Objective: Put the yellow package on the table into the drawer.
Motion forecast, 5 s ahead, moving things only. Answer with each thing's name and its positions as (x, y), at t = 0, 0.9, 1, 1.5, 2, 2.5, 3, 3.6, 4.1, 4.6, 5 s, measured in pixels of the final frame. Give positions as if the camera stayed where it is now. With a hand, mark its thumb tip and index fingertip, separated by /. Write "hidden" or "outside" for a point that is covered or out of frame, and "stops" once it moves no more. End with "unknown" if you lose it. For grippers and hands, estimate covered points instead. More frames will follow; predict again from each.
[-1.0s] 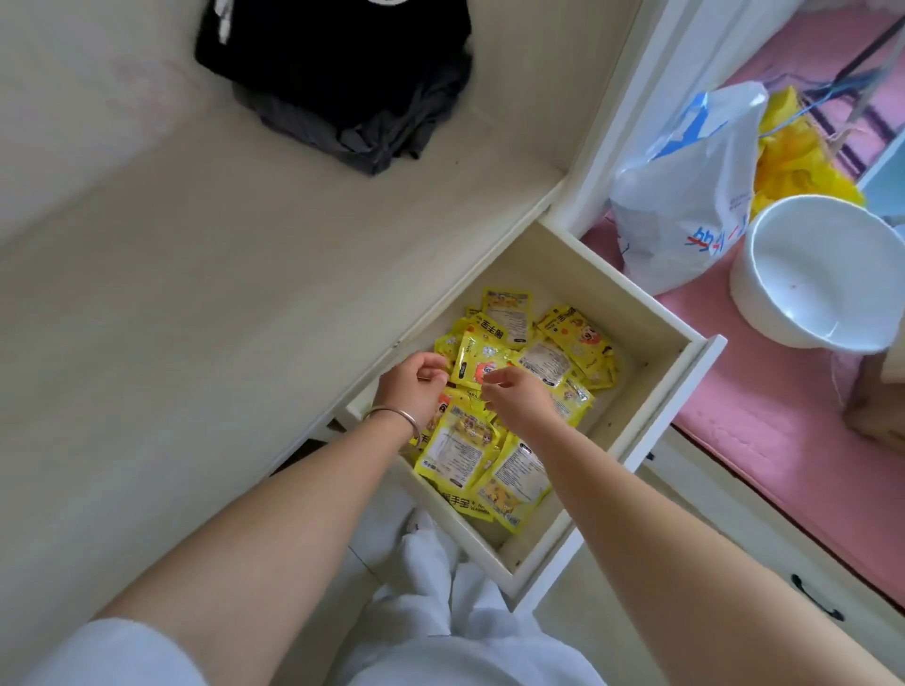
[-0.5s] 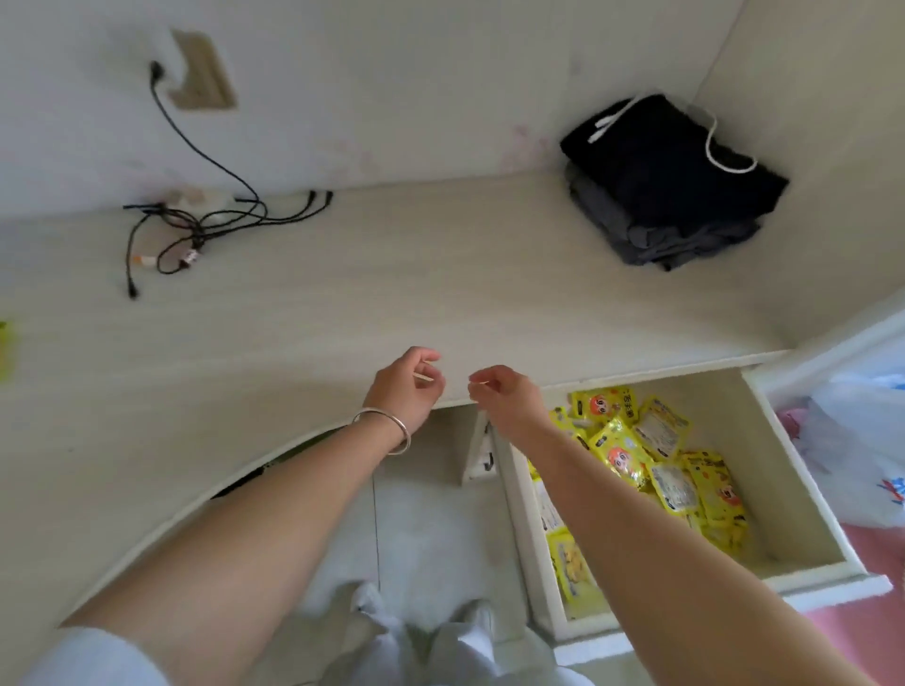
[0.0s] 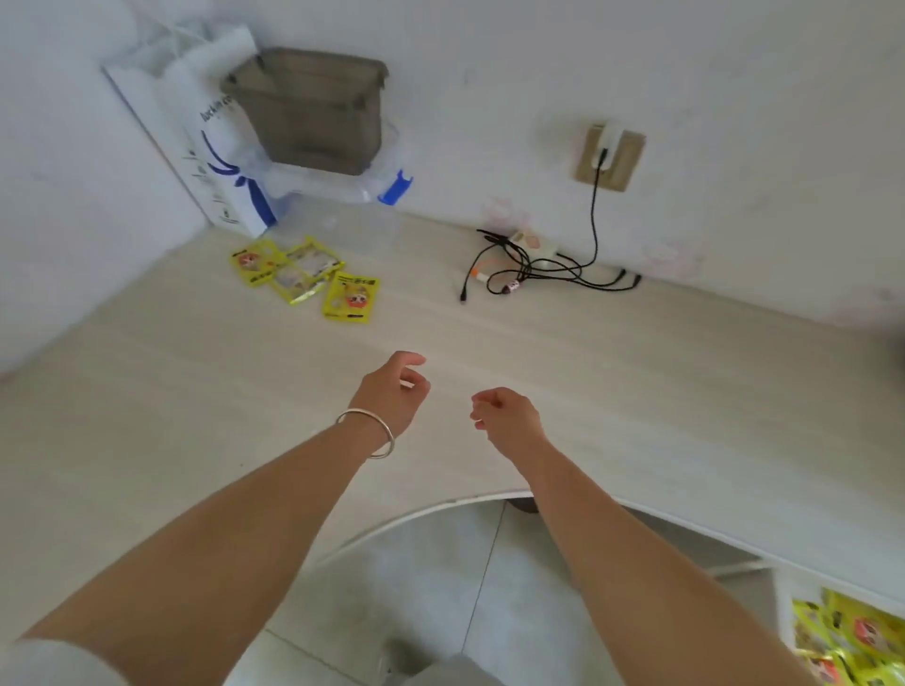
yellow packet with cartoon face: (257, 260) (257, 260) (257, 260) (257, 260) (257, 260) (257, 260) (253, 248) (282, 246) (371, 235) (550, 314) (829, 458)
yellow packet with white label: (294, 280) (294, 280) (294, 280) (294, 277) (311, 286) (260, 260) (278, 257) (282, 267) (367, 261) (538, 343) (797, 489)
yellow packet with white label: (315, 260) (315, 260) (315, 260) (305, 253) (297, 249) (346, 280) (326, 269) (330, 259) (420, 257) (593, 367) (867, 554)
yellow packet with cartoon face: (351, 297) (351, 297) (346, 301) (337, 300) (337, 300) (337, 300) (330, 292) (319, 291) (396, 292) (556, 400) (818, 590)
left hand: (425, 381)/(425, 363) (270, 303)/(270, 299) (269, 294)/(266, 293) (285, 280)/(264, 288) (292, 271)/(297, 294) (232, 259)/(236, 274) (289, 267)/(230, 248) (299, 284)/(297, 283) (387, 281)/(388, 278) (554, 369)/(556, 365) (796, 503)/(788, 498)
right hand: (480, 405)/(473, 403) (339, 294)/(330, 296) (339, 284)/(334, 282) (318, 255)/(334, 249) (309, 256)/(318, 267) (357, 296)/(374, 299) (342, 286)/(351, 275) (332, 286)/(341, 277) (420, 283)/(436, 267) (578, 396)/(589, 392) (822, 562)/(888, 588)

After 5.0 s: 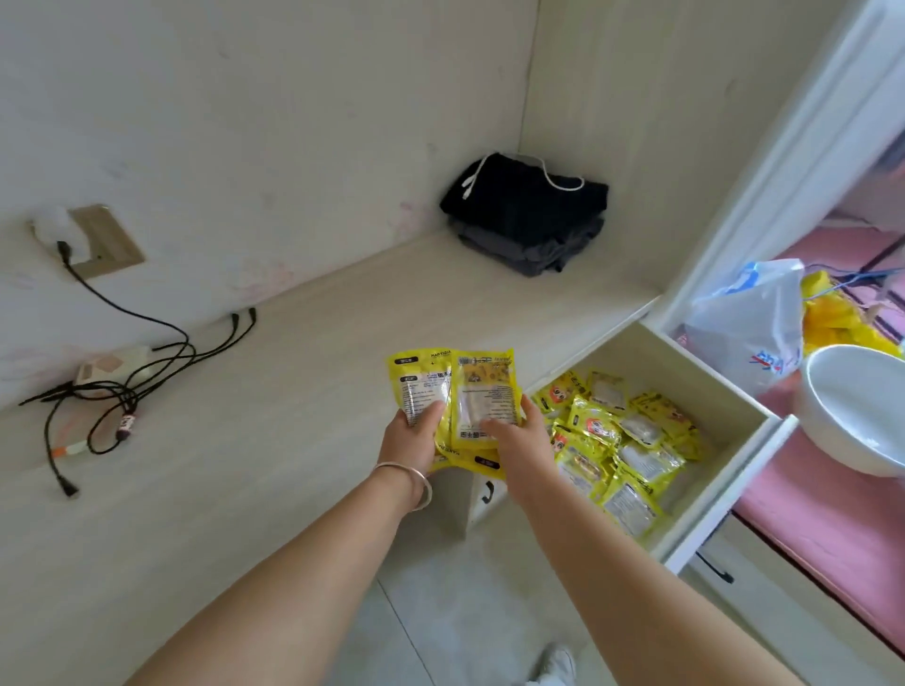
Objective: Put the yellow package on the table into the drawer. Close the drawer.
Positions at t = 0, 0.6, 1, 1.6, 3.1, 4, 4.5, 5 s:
yellow packet with cartoon face: (419, 365) (602, 396) (588, 422) (598, 403) (598, 403) hidden hidden hidden
yellow packet with white label: (424, 400) (619, 421) (611, 442) (622, 419) (622, 419) hidden hidden hidden
yellow packet with white label: (484, 397) (687, 430) (658, 441) (664, 408) (664, 408) (664, 408) hidden hidden
yellow packet with cartoon face: (477, 454) (682, 467) (661, 475) (682, 437) (682, 437) hidden hidden hidden
white wooden drawer: (643, 446) (643, 446) (643, 446) (643, 446) (620, 435) (587, 398) (576, 390) (568, 386)
left hand: (441, 401)/(438, 399) (608, 425)/(556, 422) (601, 466)/(551, 447) (658, 477)/(647, 464) (701, 498)/(698, 458) (616, 425)/(616, 386) (572, 438)/(587, 428) (530, 448)/(546, 427)
right hand: (480, 419)/(518, 392) (670, 459)/(680, 452) (653, 474)/(656, 461) (707, 474)/(706, 449) (705, 469)/(701, 485) (624, 400)/(628, 420) (600, 362)/(584, 398) (575, 350)/(563, 376)

